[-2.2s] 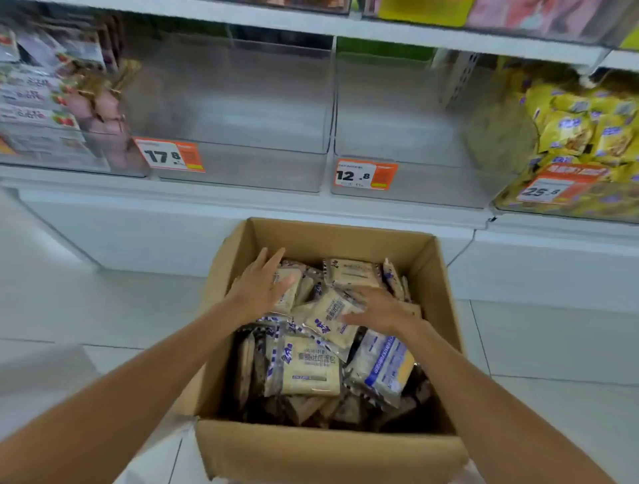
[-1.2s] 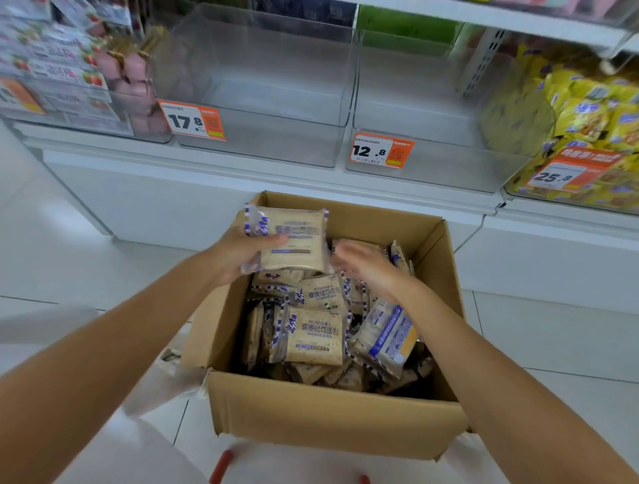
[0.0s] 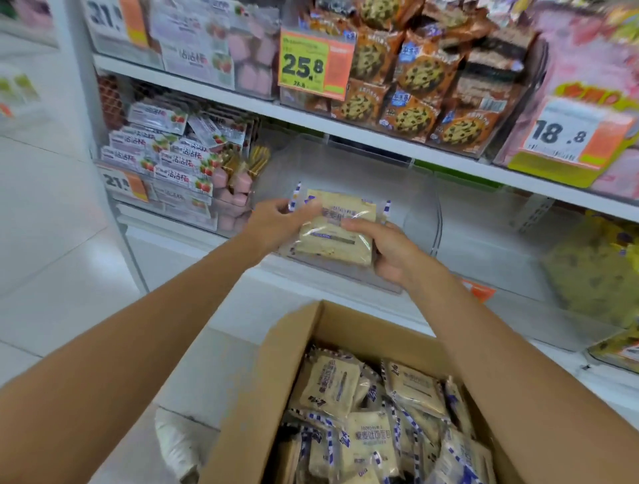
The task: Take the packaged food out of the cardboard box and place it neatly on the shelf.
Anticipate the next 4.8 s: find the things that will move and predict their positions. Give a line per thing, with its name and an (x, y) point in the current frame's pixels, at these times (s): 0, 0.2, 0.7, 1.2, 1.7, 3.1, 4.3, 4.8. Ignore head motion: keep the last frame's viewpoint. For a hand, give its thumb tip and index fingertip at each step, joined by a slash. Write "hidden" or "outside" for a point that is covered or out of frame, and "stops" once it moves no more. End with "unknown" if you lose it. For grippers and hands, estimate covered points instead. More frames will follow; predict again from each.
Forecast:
toast packet with blue-checked edges: (337, 215) (336, 180) (325, 179) (324, 180) (322, 179) (326, 171) stops
toast packet with blue-checked edges: (336, 232) (336, 189) (322, 186) (322, 186) (320, 186) (324, 178) stops
toast packet with blue-checked edges: (329, 385) (329, 385) hidden hidden hidden (370, 380) (340, 310) (343, 209)
toast packet with blue-checked edges: (367, 440) (367, 440) (367, 440) (367, 440) (367, 440) (367, 440) (405, 325) (344, 221)
left hand: (322, 202)/(301, 223) (281, 167)/(268, 171) (270, 170)/(270, 169) (274, 170)/(272, 171) (279, 176)/(270, 171) (344, 367)/(323, 342) (340, 291)/(347, 302) (339, 218)/(323, 204)
right hand: (340, 229)/(340, 222) (334, 184)/(337, 183) (317, 185)/(342, 177) (319, 194)/(329, 166) (320, 204)/(329, 168) (378, 387)/(386, 370) (424, 316)/(418, 307) (355, 231)/(353, 222)

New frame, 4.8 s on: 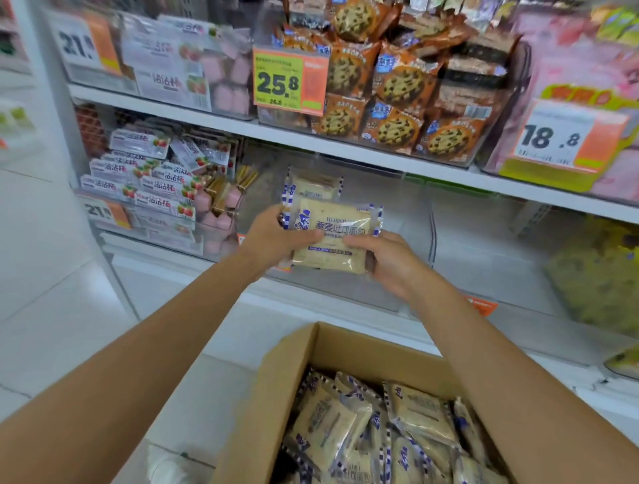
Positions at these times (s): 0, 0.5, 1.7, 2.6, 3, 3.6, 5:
toast packet with blue-checked edges: (329, 226) (319, 206) (314, 198) (323, 213) (323, 213) (323, 213) hidden
toast packet with blue-checked edges: (330, 237) (317, 214) (312, 206) (319, 219) (319, 219) (319, 219) hidden
toast packet with blue-checked edges: (324, 425) hidden hidden (324, 426) (381, 412) (328, 407) (321, 198)
toast packet with blue-checked edges: outside outside outside outside outside outside (318, 210)
left hand: (324, 235)/(308, 221) (307, 214)/(301, 204) (310, 213)/(299, 191) (319, 393)/(315, 387) (354, 400)/(324, 377) (318, 403)/(320, 397) (317, 200)/(297, 198)
right hand: (343, 247)/(341, 237) (322, 224)/(336, 217) (342, 221)/(346, 195) (334, 419)/(351, 384) (393, 422)/(401, 401) outside (323, 216)/(340, 204)

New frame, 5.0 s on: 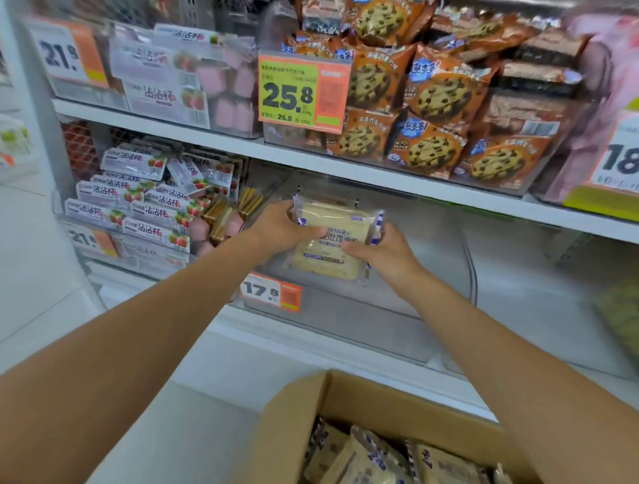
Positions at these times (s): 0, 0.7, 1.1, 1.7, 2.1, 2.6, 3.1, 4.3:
toast packet with blue-checked edges: (336, 228) (316, 233) (314, 233) (315, 240) stops
toast packet with blue-checked edges: (332, 242) (312, 244) (310, 244) (311, 250) stops
toast packet with blue-checked edges: (446, 468) (446, 468) (446, 468) (446, 468) (446, 468) (446, 468) hidden (393, 428)
left hand: (331, 230)/(307, 226) (306, 247)/(303, 212) (307, 247)/(305, 213) (314, 250)/(308, 242) (397, 442)/(387, 454) outside outside (385, 461)/(393, 446)
right hand: (338, 249)/(358, 233) (323, 250)/(340, 226) (324, 260)/(329, 217) (373, 265)/(374, 254) (453, 476)/(448, 479) outside outside (409, 475)/(441, 370)

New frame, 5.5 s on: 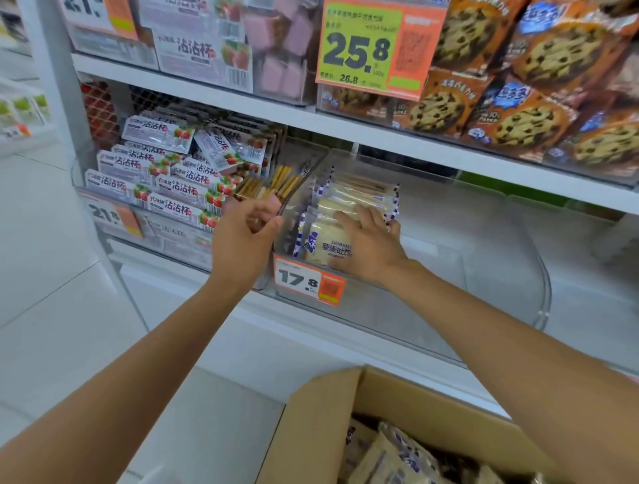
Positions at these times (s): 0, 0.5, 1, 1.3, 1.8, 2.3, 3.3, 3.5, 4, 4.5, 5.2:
toast packet with blue-checked edges: (389, 462) (389, 462) (386, 479) (390, 469) (367, 440) (361, 428) (335, 245) stops
toast packet with blue-checked edges: outside outside outside outside outside outside (334, 262) (333, 264) (328, 260) stops
toast packet with blue-checked edges: outside outside outside outside outside outside outside outside outside outside (439, 463)
left hand: (278, 217)/(277, 209) (349, 298)/(346, 300) (378, 461)/(380, 457) (391, 468)/(387, 424) (385, 456)/(380, 434) (368, 405)/(364, 416) (308, 245)/(314, 224) (304, 246)/(310, 231) (376, 291)/(375, 289) (435, 482)/(433, 481) outside/(445, 482)
right hand: (328, 261)/(337, 211) (424, 304)/(417, 290) outside/(445, 458) outside/(421, 437) outside outside/(489, 465) (338, 249)/(346, 226) (355, 251)/(364, 235) (439, 301)/(430, 298) outside outside/(489, 470)

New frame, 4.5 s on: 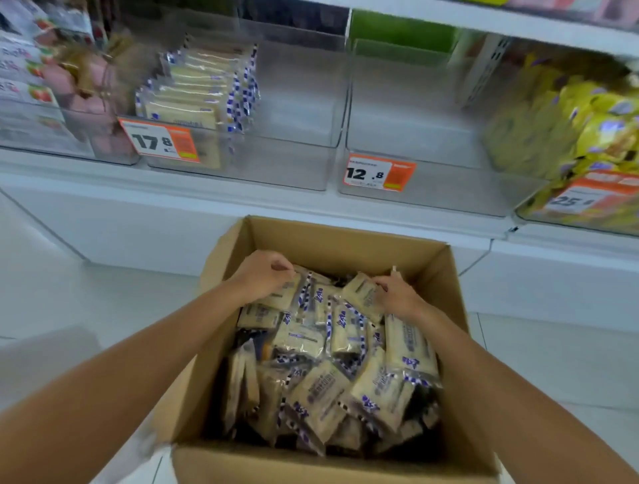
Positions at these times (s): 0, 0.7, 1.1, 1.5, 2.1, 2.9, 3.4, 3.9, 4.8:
toast packet with blue-checked edges: (363, 295) (316, 271) (296, 282) (280, 271) (176, 149) (199, 113) (171, 125) (167, 121) (167, 121)
toast packet with blue-checked edges: (346, 328) (346, 328) (346, 328) (332, 299) (265, 155) (282, 96) (272, 114) (288, 86) (281, 83)
left hand: (295, 272)/(297, 273) (314, 288)/(313, 277) (298, 277)/(294, 276) (286, 263)/(283, 265) (161, 139)/(169, 137) (180, 99)/(192, 32) (201, 120)/(220, 90) (234, 67)/(234, 53) (232, 74)/(228, 52)
right hand: (370, 296)/(370, 281) (332, 282)/(345, 264) (341, 273)/(348, 255) (333, 291)/(344, 288) (276, 158)/(284, 144) (286, 94)/(295, 80) (276, 114)/(283, 99) (299, 84)/(296, 65) (286, 96)/(287, 58)

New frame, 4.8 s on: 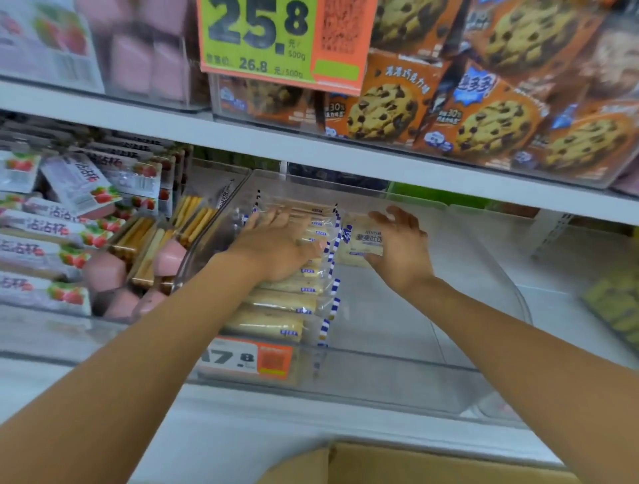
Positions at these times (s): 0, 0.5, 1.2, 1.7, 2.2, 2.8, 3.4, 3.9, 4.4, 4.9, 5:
toast packet with blue-checked edges: outside outside outside outside outside (479, 467) (377, 245) (363, 240) (361, 246) (372, 247) (372, 247)
toast packet with blue-checked edges: outside outside outside outside outside outside (378, 260) (362, 251) (360, 257) (370, 258) (379, 262)
left hand: (321, 242)/(309, 213) (414, 415)/(410, 431) outside outside outside (463, 446)/(446, 479) (365, 253)/(342, 242) (355, 235)/(353, 216) (340, 232)/(345, 226) (348, 239)/(345, 238) (350, 254)/(351, 261)
right hand: (368, 257)/(372, 218) (492, 429)/(481, 414) outside outside outside outside/(488, 431) (382, 266)/(398, 237) (369, 262)/(380, 221) (357, 255)/(375, 220) (374, 263)/(383, 239) (399, 275)/(399, 268)

